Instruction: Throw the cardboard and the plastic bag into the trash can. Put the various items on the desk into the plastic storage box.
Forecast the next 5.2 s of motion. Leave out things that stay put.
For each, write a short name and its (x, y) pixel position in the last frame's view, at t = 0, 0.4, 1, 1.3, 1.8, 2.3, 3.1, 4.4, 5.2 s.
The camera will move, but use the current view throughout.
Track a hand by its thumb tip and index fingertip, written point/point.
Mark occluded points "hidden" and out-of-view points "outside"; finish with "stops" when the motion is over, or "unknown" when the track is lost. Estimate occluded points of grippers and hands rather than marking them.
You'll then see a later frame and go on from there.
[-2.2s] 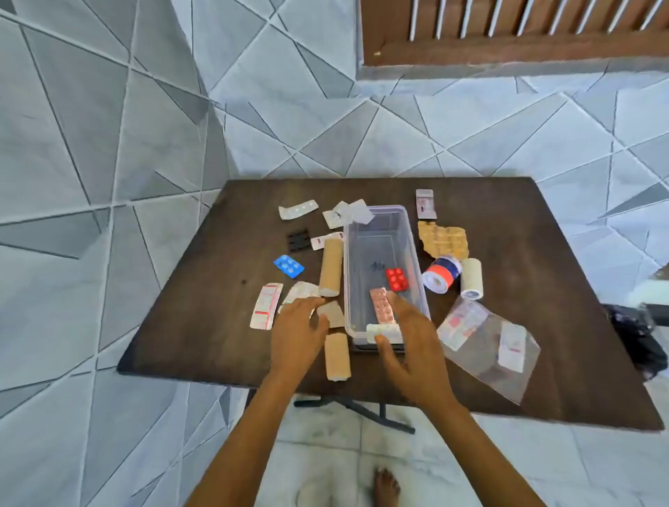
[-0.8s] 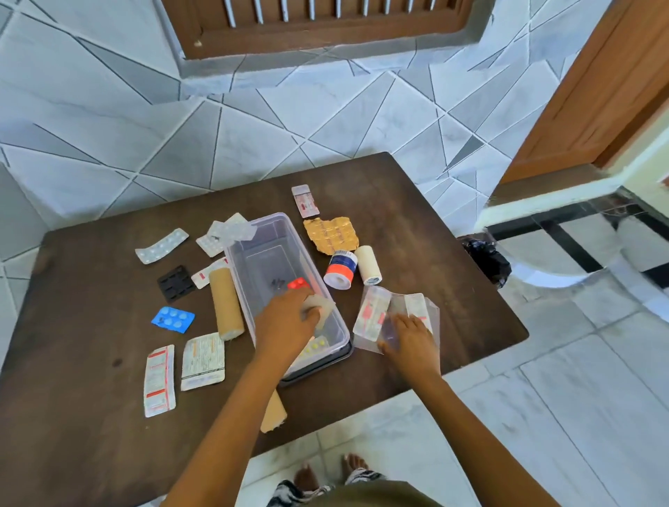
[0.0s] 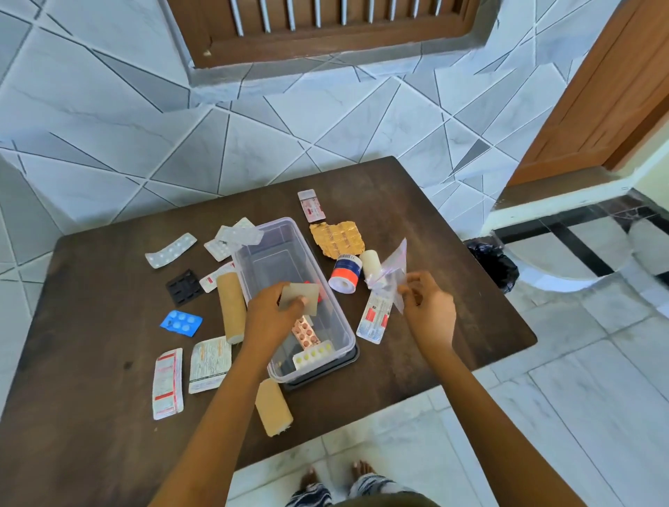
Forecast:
small cardboard piece: (301, 298) (364, 265) (545, 227) (538, 219) (498, 232) (465, 277) hidden hidden hidden
clear plastic bag: (390, 275) (430, 262) (577, 233) (574, 218) (521, 231) (474, 270) (531, 208) hidden hidden
left hand: (304, 296)/(293, 284) (360, 268)/(352, 254) (542, 235)/(549, 228) (539, 222)/(536, 218) (499, 232)/(491, 227) (469, 281)/(463, 277) (532, 209)/(517, 207) (547, 382)/(511, 378) (362, 318)/(334, 303)
right hand: (403, 284)/(410, 275) (446, 266)/(441, 269) (593, 242)/(582, 241) (592, 227)/(585, 222) (535, 231)/(530, 231) (486, 272)/(480, 274) (554, 198)/(542, 205) (540, 337)/(521, 308) (407, 313)/(394, 288)

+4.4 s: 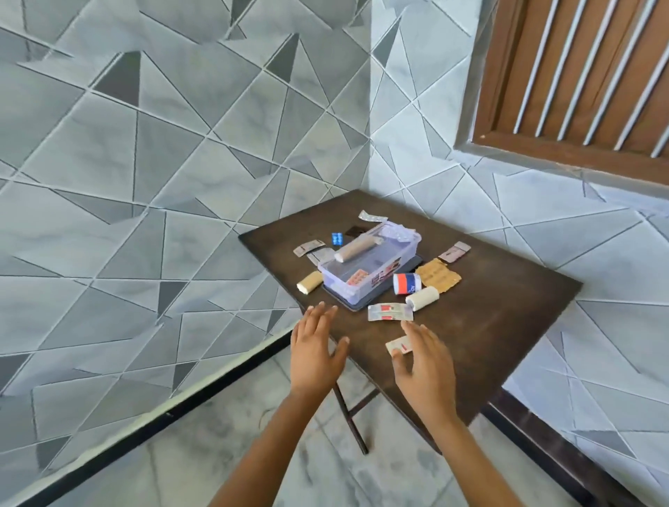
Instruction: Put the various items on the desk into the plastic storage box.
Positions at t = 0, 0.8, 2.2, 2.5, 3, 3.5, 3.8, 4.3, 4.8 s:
wide silver pill strip with red marks: (390, 312) (390, 312) (370, 251) (345, 271) (342, 271) stops
narrow white pill strip: (398, 346) hidden (381, 275) (353, 273) (363, 286) stops
short tan bandage roll: (309, 282) (309, 282) (309, 282) (309, 282) (309, 282) (309, 282) (309, 277) (340, 227) (372, 231)
orange and blue tape spool: (407, 283) (407, 283) (407, 283) (407, 283) (407, 283) (407, 283) (407, 283) (398, 278) (392, 224)
left hand: (347, 337)/(336, 306) (355, 268)/(357, 254) (365, 243)/(371, 242) (342, 260)/(354, 257) (342, 262)/(351, 262) (313, 268)/(319, 263) (311, 285)/(325, 271) (344, 233)/(356, 223) (378, 228)/(384, 227)
right hand: (391, 356)/(401, 328) (381, 304)/(395, 291) (377, 270)/(390, 266) (357, 262)/(358, 256) (357, 277)/(368, 275) (356, 266)/(372, 257) (361, 264)/(373, 256) (391, 275)/(413, 271) (385, 220)/(403, 221)

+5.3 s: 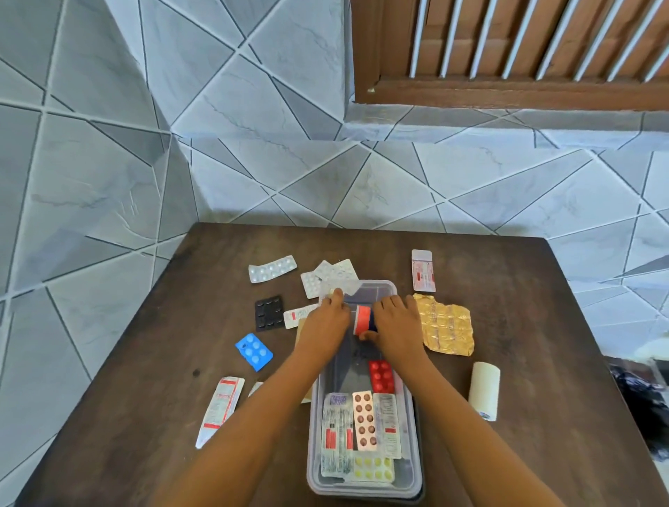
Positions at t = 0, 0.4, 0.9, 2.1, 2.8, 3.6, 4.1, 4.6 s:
short tan bandage roll: (344, 325) (344, 323) (345, 308) (343, 314) stops
gold blister pack: (445, 326) (445, 326) (445, 326) (470, 298) (353, 365) (334, 418) stops
white gauze roll: (484, 391) (484, 391) (484, 391) (479, 363) (400, 356) (374, 344) (346, 361) (346, 361)
long tan bandage roll: (302, 335) (302, 335) (302, 335) (302, 335) (302, 335) (302, 335) (302, 364) (301, 343)
wide printed foil pill pack: (255, 389) (255, 389) (255, 389) (255, 389) (255, 389) (255, 389) (270, 413) (259, 411)
left hand: (337, 320)/(341, 304) (341, 304)/(345, 298) (347, 319)/(349, 312) (439, 299)/(438, 295) (323, 441)/(329, 420) (273, 355)/(281, 345) (271, 431)/(262, 376) (254, 402)/(248, 383)
right hand: (363, 332)/(379, 308) (378, 341)/(380, 312) (373, 362)/(379, 324) (463, 357)/(497, 337) (384, 363)/(408, 328) (358, 368)/(372, 344) (302, 389)/(288, 326) (287, 376)/(288, 352)

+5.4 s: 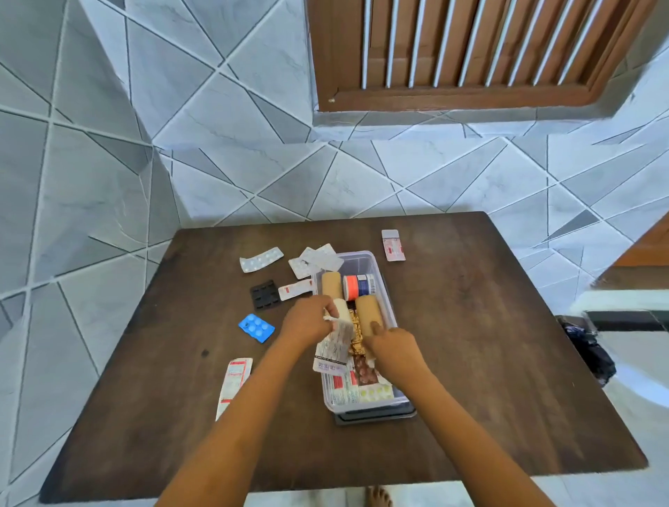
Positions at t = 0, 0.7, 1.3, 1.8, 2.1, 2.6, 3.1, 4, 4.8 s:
wide printed foil pill pack: (333, 347) (357, 368) stops
long white pill strip with red stripe: (233, 387) (233, 387) (238, 389) (223, 374) (218, 364) (321, 326) (345, 380) (341, 376) (341, 376)
blue blister pack: (256, 327) (256, 327) (256, 327) (250, 323) (245, 326) (381, 337) (380, 383) (383, 376) (383, 376)
left hand: (332, 324)/(336, 317) (335, 345)/(338, 339) (243, 378)/(227, 367) (213, 372)/(214, 354) (208, 362)/(208, 348) (316, 324)/(315, 300) (338, 362)/(343, 347) (259, 305)/(261, 300) (260, 293)/(255, 284)
right hand: (384, 354)/(370, 342) (372, 343)/(370, 313) (272, 334)/(267, 316) (249, 334)/(261, 309) (248, 332)/(258, 325) (379, 339)/(388, 320) (391, 402)/(388, 378) (301, 288)/(294, 278) (282, 265)/(282, 260)

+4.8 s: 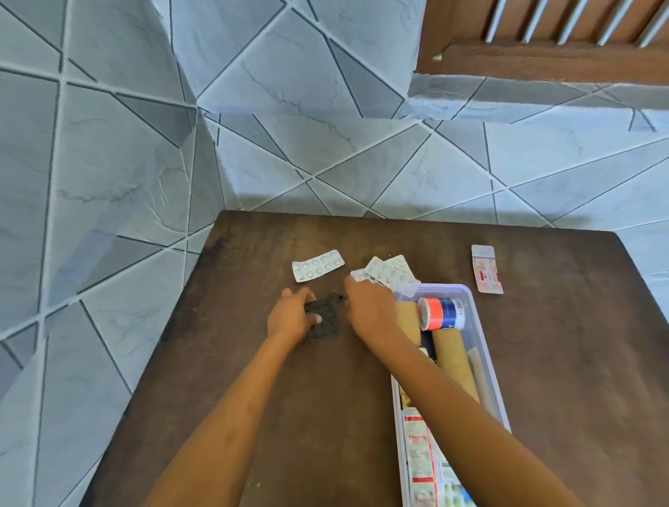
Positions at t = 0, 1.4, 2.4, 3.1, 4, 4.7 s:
black blister pack: (321, 317) (407, 312) (412, 322) stops
white blister pack with large pills: (369, 274) (369, 274) (391, 278) (411, 309) (445, 448) (442, 473)
pink pill strip: (486, 269) (486, 269) (480, 263) (480, 318) (456, 425) (453, 453)
left hand: (316, 315)/(310, 301) (432, 336)/(423, 331) (399, 281)/(399, 268) (418, 289)/(408, 267) (428, 430)/(422, 407) (431, 429)/(433, 418)
right hand: (351, 293)/(350, 284) (454, 364)/(454, 332) (487, 275)/(502, 270) (488, 337)/(500, 298) (473, 440)/(459, 397) (459, 461)/(453, 404)

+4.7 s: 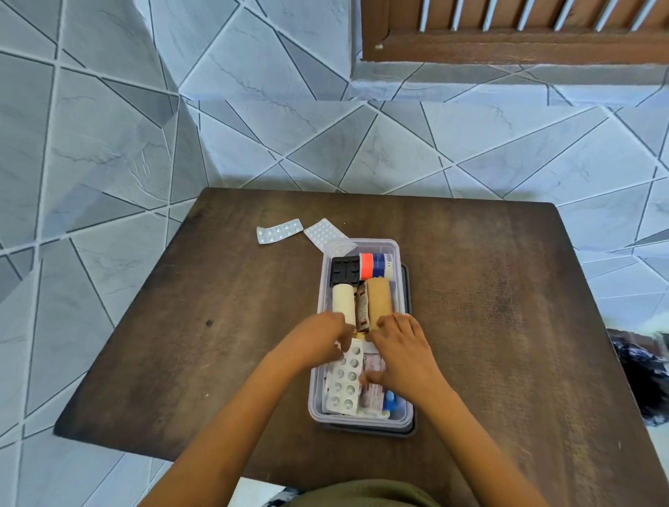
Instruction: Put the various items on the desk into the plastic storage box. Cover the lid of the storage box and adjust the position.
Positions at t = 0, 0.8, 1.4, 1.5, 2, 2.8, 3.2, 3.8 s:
white blister pack with large pills: (345, 378) (335, 362) stops
pink pill strip: (372, 378) (385, 382) (385, 382) (385, 382) hidden hidden hidden hidden
curved silver blister strip: (279, 231) (285, 223) (273, 224) (270, 225) (322, 299) (364, 361) (346, 376) (346, 376)
blister sheet with many small pills: (329, 237) (317, 230) (301, 210) (300, 204) (361, 406) (343, 426) stops
clear plastic storage box: (361, 332) (361, 332) (361, 332) (361, 332) (361, 332) (361, 332) (365, 331) (333, 317)
left hand: (343, 347)/(348, 341) (283, 231)/(282, 221) (274, 230)/(277, 222) (272, 231)/(273, 222) (320, 290)/(319, 276) (355, 335)/(370, 329) (338, 309)/(329, 292) (291, 323)/(291, 316)
right hand: (361, 370)/(365, 330) (322, 246)/(336, 227) (319, 220)/(321, 212) (322, 214)/(324, 206) (359, 366)/(354, 361) (394, 354)/(405, 324) (399, 357)/(410, 328) (372, 354)/(368, 346)

